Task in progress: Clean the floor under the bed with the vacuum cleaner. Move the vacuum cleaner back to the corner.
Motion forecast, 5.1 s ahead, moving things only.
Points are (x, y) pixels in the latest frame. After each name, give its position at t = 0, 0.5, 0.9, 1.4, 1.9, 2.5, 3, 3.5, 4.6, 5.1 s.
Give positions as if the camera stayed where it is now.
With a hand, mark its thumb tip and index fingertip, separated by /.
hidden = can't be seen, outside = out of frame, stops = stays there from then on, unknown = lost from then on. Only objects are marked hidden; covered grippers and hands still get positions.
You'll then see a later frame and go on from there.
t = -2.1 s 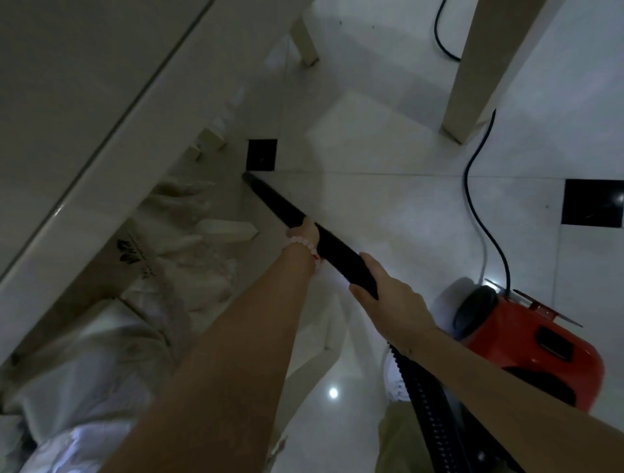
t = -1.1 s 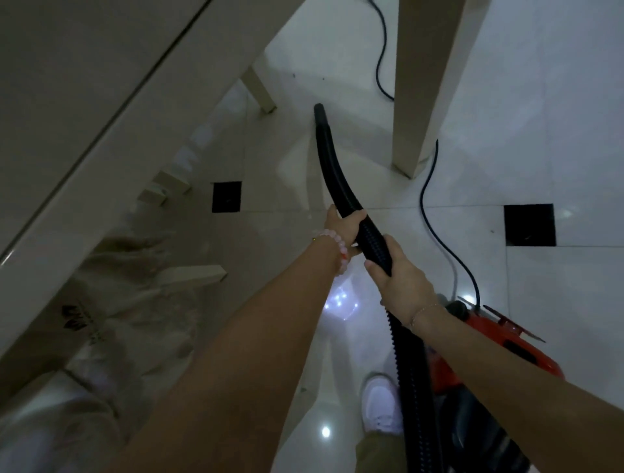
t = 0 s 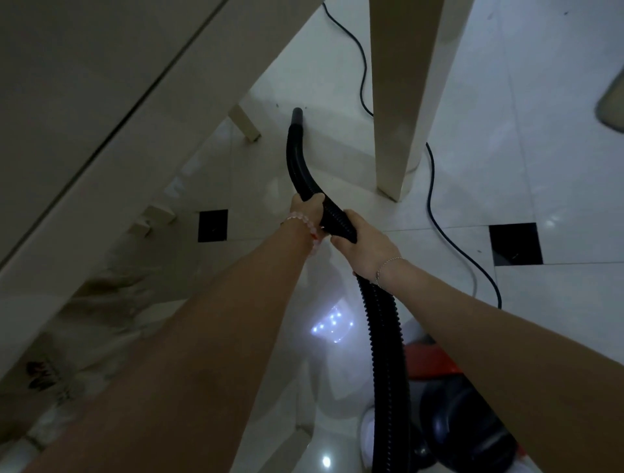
black ribbed vacuum hose: (343, 226) (365, 249) (379, 350) (433, 455) outside outside outside outside hidden hidden
left hand: (322, 199)/(317, 195) (348, 215)/(334, 210) (369, 305)/(359, 290) (421, 392)/(408, 373) (552, 434)/(513, 373) (536, 430)/(515, 389) (522, 404)/(506, 357) (535, 427)/(511, 365) unknown
right hand: (332, 232)/(336, 213) (351, 254)/(349, 243) (371, 369)/(361, 347) outside/(419, 453) outside outside outside outside unknown

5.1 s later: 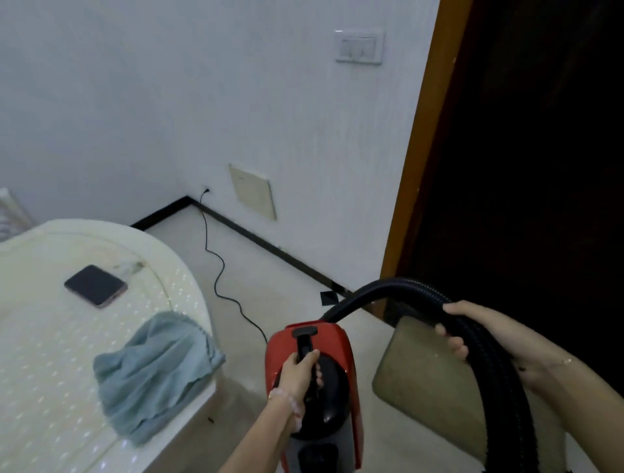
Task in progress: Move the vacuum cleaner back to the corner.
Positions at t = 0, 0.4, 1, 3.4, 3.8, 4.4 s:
red canister vacuum cleaner: (314, 385) (276, 283) (230, 228) hidden hidden (168, 205)
black ribbed vacuum hose: (492, 371) (392, 229) (296, 167) (162, 142) (171, 154) (173, 156)
left hand: (318, 356)/(315, 362) (275, 255)/(274, 258) (219, 209)/(222, 209) unknown
right hand: (439, 311)/(422, 316) (359, 195)/(356, 206) (272, 152)/(271, 159) (156, 145)/(157, 147) (168, 157)/(169, 155) (173, 161)/(172, 158)

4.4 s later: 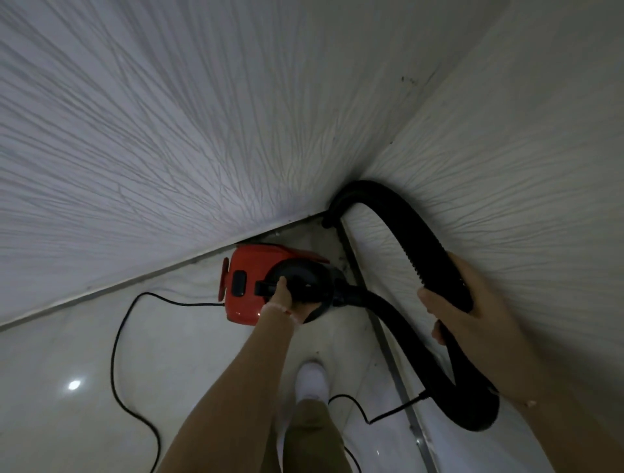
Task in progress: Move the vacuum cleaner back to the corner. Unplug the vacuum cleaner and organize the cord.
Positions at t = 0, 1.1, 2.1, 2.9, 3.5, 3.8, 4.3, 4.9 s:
red canister vacuum cleaner: (278, 283) (267, 280) (259, 285) (267, 302) (269, 300) (270, 300) (263, 293) (263, 293)
black ribbed vacuum hose: (449, 293) (430, 284) (385, 328) stops
black power cord with plug: (113, 361) (113, 361) (113, 361) (348, 411) (323, 416) (346, 440) (319, 439) (271, 388)
left hand: (287, 273)/(303, 285) (271, 277)/(284, 283) (272, 298)/(280, 264) (301, 292)/(295, 275) (302, 287)/(298, 265) (304, 287)/(300, 264) (272, 355)/(294, 344) (216, 362)/(219, 356)
right hand: (419, 288)/(420, 255) (401, 292)/(410, 251) (428, 415)/(473, 411) (427, 389)/(412, 391) (354, 415)/(340, 406) (326, 416)/(324, 403) (267, 399)/(256, 396) (232, 441)/(235, 435)

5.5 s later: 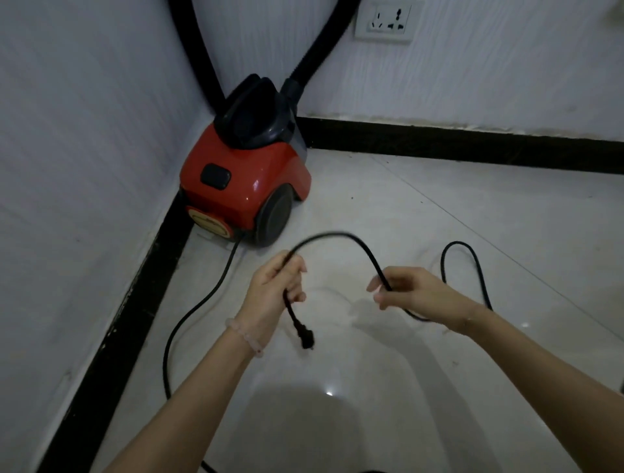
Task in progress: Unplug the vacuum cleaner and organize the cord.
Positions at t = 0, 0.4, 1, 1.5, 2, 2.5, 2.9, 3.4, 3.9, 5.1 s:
black power cord with plug: (356, 240) (309, 271) (310, 319) (313, 332) (295, 317) (313, 322) (261, 308) (338, 158) (401, 76) (377, 164)
left hand: (295, 256)/(302, 269) (302, 285)/(307, 262) (251, 246)/(262, 254) (333, 314)/(334, 314) (296, 281)/(304, 282) (333, 305)/(332, 306) (255, 266)/(257, 264) (358, 133)/(363, 142) (406, 117)/(412, 111) (390, 158)/(388, 161)
right hand: (374, 297)/(369, 295) (343, 314)/(332, 317) (358, 323)/(354, 322) (360, 301)/(356, 306) (376, 332)/(367, 329) (335, 347)/(318, 335) (373, 356)/(359, 371) (388, 195)/(386, 194) (422, 98)/(428, 92) (385, 172)/(358, 191)

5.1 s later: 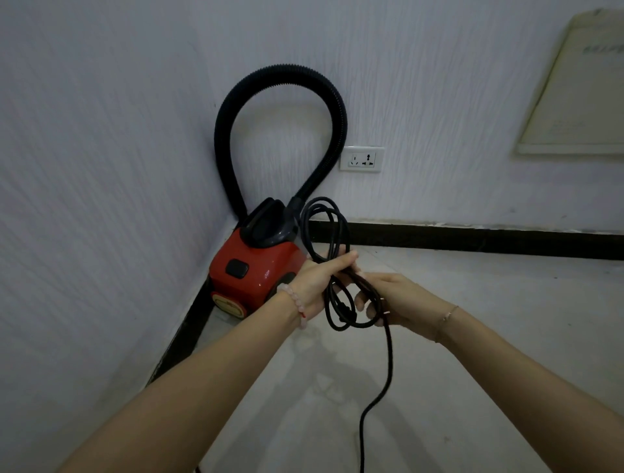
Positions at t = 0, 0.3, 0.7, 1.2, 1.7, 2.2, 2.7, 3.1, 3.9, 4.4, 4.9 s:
black power cord with plug: (336, 265) (291, 244) (302, 290) (341, 307) (315, 288) (343, 303) (327, 302) (303, 276) (277, 381) (271, 400) (265, 394)
left hand: (357, 257)/(355, 259) (300, 217)/(298, 221) (321, 259)/(323, 263) (366, 313)/(360, 306) (328, 265)/(331, 263) (361, 292)/(368, 284) (348, 291)/(346, 294) (309, 256)/(312, 254) (287, 361)/(291, 358) (278, 374)/(284, 378) (275, 397)/(276, 385)
right hand: (352, 266)/(337, 279) (359, 337)/(343, 340) (361, 336)/(357, 337) (375, 265)/(367, 268) (383, 296)/(381, 288) (360, 296)/(347, 277) (372, 315)/(354, 298) (345, 361)/(340, 365) (311, 384)/(296, 358) (303, 419)/(280, 400) (291, 368)/(282, 366)

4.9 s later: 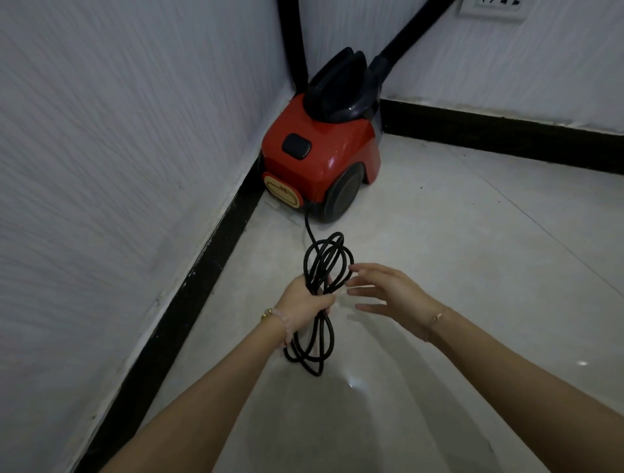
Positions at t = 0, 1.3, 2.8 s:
black power cord with plug: (320, 293) (285, 275) (293, 236)
left hand: (331, 298)/(333, 286) (276, 287)/(282, 278) (276, 244)/(282, 232)
right hand: (356, 273)/(344, 269) (307, 299)/(308, 260) (335, 256)/(319, 250)

